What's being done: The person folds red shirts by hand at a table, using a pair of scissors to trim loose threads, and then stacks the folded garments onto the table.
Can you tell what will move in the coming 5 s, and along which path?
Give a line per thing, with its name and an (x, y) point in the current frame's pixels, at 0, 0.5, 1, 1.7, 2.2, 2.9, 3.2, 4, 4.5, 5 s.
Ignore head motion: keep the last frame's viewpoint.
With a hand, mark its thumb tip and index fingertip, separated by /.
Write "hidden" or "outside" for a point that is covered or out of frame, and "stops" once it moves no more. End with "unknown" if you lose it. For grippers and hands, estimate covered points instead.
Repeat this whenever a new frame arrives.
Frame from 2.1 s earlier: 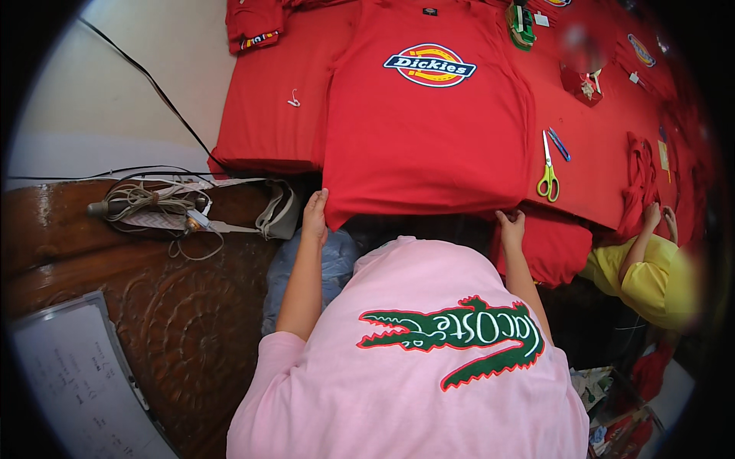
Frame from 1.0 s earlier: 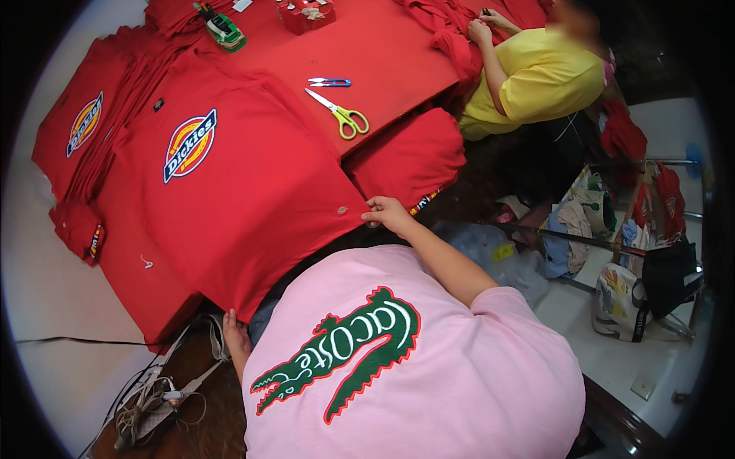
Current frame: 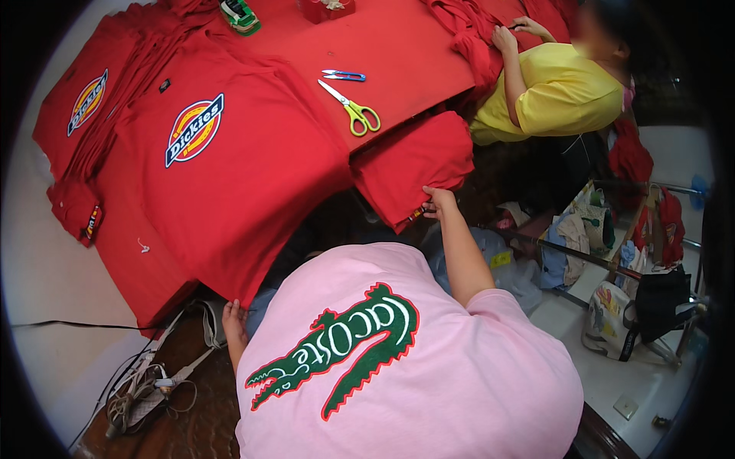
folded red garment with white label: (413, 166) (418, 171) (419, 175) (397, 150) stops
left hand: (235, 300)/(234, 299) (236, 294)/(235, 294) (238, 299)/(235, 297) (216, 255)/(207, 248) (181, 240)/(161, 245) (215, 255)/(190, 257) (204, 221)/(177, 226) unknown
right hand: (422, 187)/(427, 191) (429, 205)/(432, 207) (432, 216)/(442, 215) (288, 133)/(285, 113) (274, 157)/(256, 138) outside outside outside outside outside

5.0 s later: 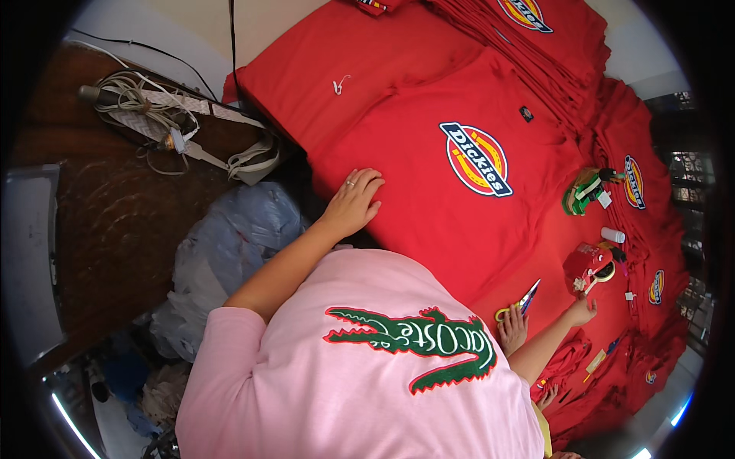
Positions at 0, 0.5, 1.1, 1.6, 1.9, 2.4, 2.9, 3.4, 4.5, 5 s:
red Dickies sleeveless shirt: (448, 181) (448, 181) (448, 181) (448, 181) (448, 181) (448, 181) (448, 181) (450, 175) (456, 210) (521, 168)
small piece of masking tape: (588, 289) (589, 306) (407, 182) (440, 256) (456, 273) (425, 213) (387, 148) (349, 92) (391, 119) (491, 10)
left hand: (379, 201)/(382, 182) (369, 201)/(373, 169) (308, 149)/(302, 134) (318, 122)/(313, 111) (381, 136)/(385, 124) (397, 238)/(412, 231) (398, 249)/(406, 244) (398, 90)/(404, 88) (419, 193)/(412, 181) (562, 60)/(568, 51)
right hand: (584, 294)/(593, 300) (589, 304)/(591, 313) (399, 221)/(398, 200) (424, 274)/(435, 262) (438, 279)/(452, 273) (382, 228)/(389, 217) (390, 240)/(412, 238) (517, 240)/(530, 240) (512, 224)/(514, 217) (667, 223)/(679, 213)

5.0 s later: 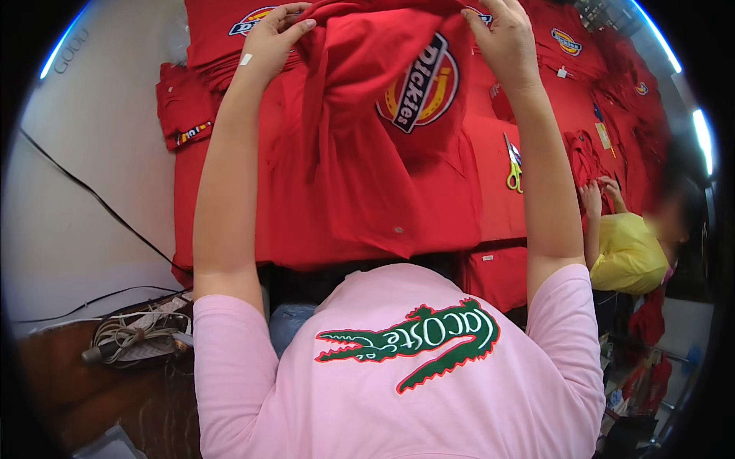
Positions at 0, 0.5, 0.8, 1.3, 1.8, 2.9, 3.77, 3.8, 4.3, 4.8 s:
red Dickies sleeveless shirt: (379, 109) (354, 149) (352, 144) (408, 161) (386, 166) (309, 211) (328, 40) (321, 48) (354, 68) (529, 142)
small piece of masking tape: (246, 59) (274, 253) (304, 256) (282, 183) hidden hidden (20, 248) (19, 245) hidden hidden
left hand: (309, 27)/(307, 16) (307, 221)/(306, 213) (331, 223)/(323, 204) (316, 136)/(325, 135) (302, 91)/(330, 84) (263, 209)/(282, 184) unknown
right hand: (468, 1)/outside (362, 234)/(363, 227) (364, 203)/(366, 207) (521, 134)/(514, 126) (419, 150)/(458, 68) (452, 190)/(433, 170) unknown

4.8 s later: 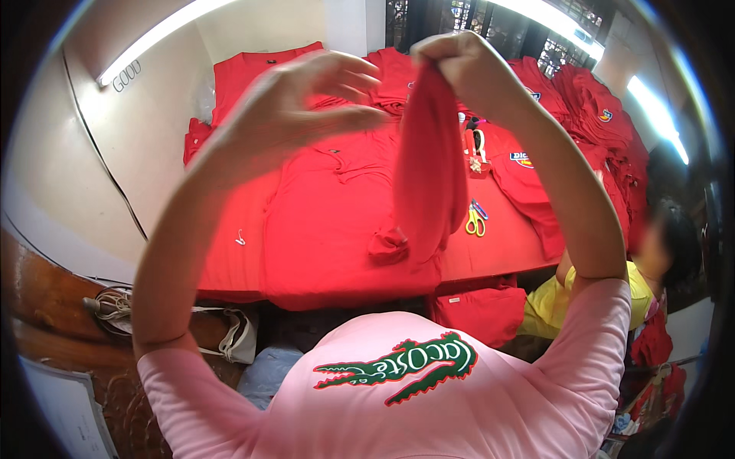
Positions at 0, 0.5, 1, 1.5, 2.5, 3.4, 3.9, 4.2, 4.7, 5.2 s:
red Dickies sleeveless shirt: (427, 166) (353, 151) (351, 105) (349, 126) (364, 267) (353, 248) (355, 249) (355, 246) (345, 173) (355, 217)
small piece of masking tape: (68, 191) (67, 171) (66, 150) (47, 177) hidden (275, 301) (250, 288) (244, 288) (234, 288) (222, 288)
left hand: (354, 102)/(360, 76) outside (133, 79)/(136, 70) (97, 84)/(104, 62) (82, 234)/(84, 241) (297, 270)/(285, 268) (283, 262)/(278, 264) (286, 211)/(286, 216) (205, 115)/(212, 103) (248, 268)/(256, 264)
right hand: (440, 68)/(426, 76) (494, 239)/(469, 215) (545, 73)/(534, 60) (574, 111)/(567, 74) (607, 195)/(606, 182) (372, 259)/(370, 234) (413, 190)/(422, 174) (423, 189)/(427, 191) (488, 101)/(481, 88) (463, 260)/(460, 253)

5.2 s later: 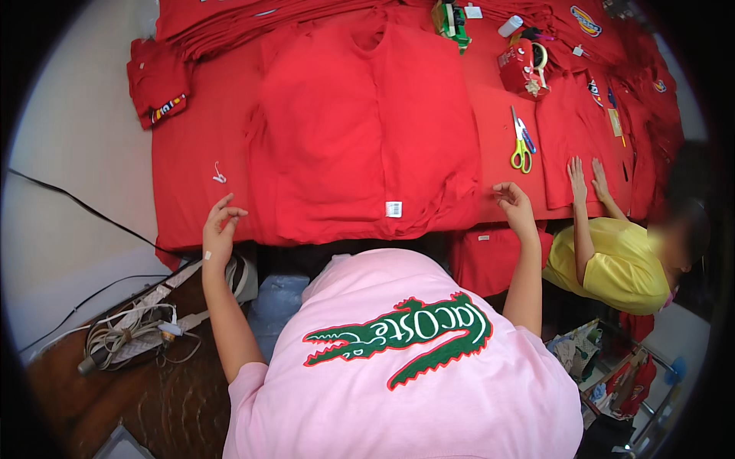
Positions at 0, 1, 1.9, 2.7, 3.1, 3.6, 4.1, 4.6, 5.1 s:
red Dickies sleeveless shirt: (367, 132) (366, 155) (359, 150) (353, 145) (349, 145) (351, 144) (367, 149) stops
small piece of masking tape: (208, 255) (248, 277) (356, 254) (351, 256) (356, 255) (348, 251) (342, 153) (306, 162) (266, 175)
left hand: (233, 218)/(242, 212) (276, 235)/(270, 240) (386, 226)/(395, 198) (386, 232)/(399, 208) (396, 235)/(393, 197) (388, 226)/(391, 198) (371, 121)/(369, 109) (308, 112)/(312, 111) (314, 137)/(320, 131)
right hand: (498, 195)/(496, 185) (463, 222)/(469, 224) (395, 142)/(405, 134) (389, 107)/(395, 102) (384, 81)/(384, 72) (380, 87)/(386, 70) (409, 224)/(412, 193) (407, 220)/(413, 188) (385, 199)/(395, 202)

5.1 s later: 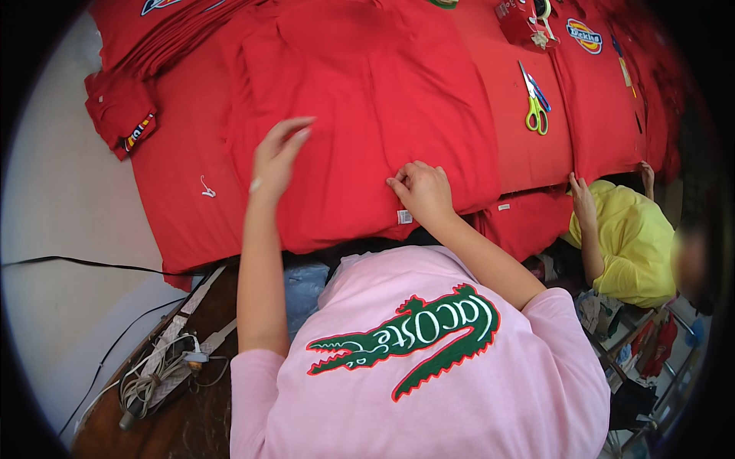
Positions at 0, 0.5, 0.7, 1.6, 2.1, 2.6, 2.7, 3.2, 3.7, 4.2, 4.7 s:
red Dickies sleeveless shirt: (362, 124) (367, 130) (367, 128) (371, 133) (374, 135) (379, 143) (378, 140) (377, 193) (341, 249) (490, 137) (515, 250)
small piece of masking tape: (255, 185) (356, 92) (358, 93) (351, 134) (362, 250) (379, 256) (375, 262) hidden hidden hidden hidden
left hand: (300, 131)/(305, 121) (362, 62)/(350, 78) (363, 62)/(351, 77) (382, 100)/(359, 69) (398, 219)/(394, 181) (400, 225)/(403, 215) (401, 228)/(401, 219) outside (374, 218)/(346, 185) (304, 361)/(426, 290) (373, 326)/(375, 292)
right hand: (393, 184)/(404, 185) (395, 193)/(403, 194) (396, 198)/(405, 197) (402, 224)/(408, 222) (490, 200)/(491, 192) (471, 212)/(472, 196) (460, 225)/(465, 197) (476, 114)/(485, 79) (406, 447)/(382, 449) (619, 196)/(614, 165) (633, 242)/(606, 210)

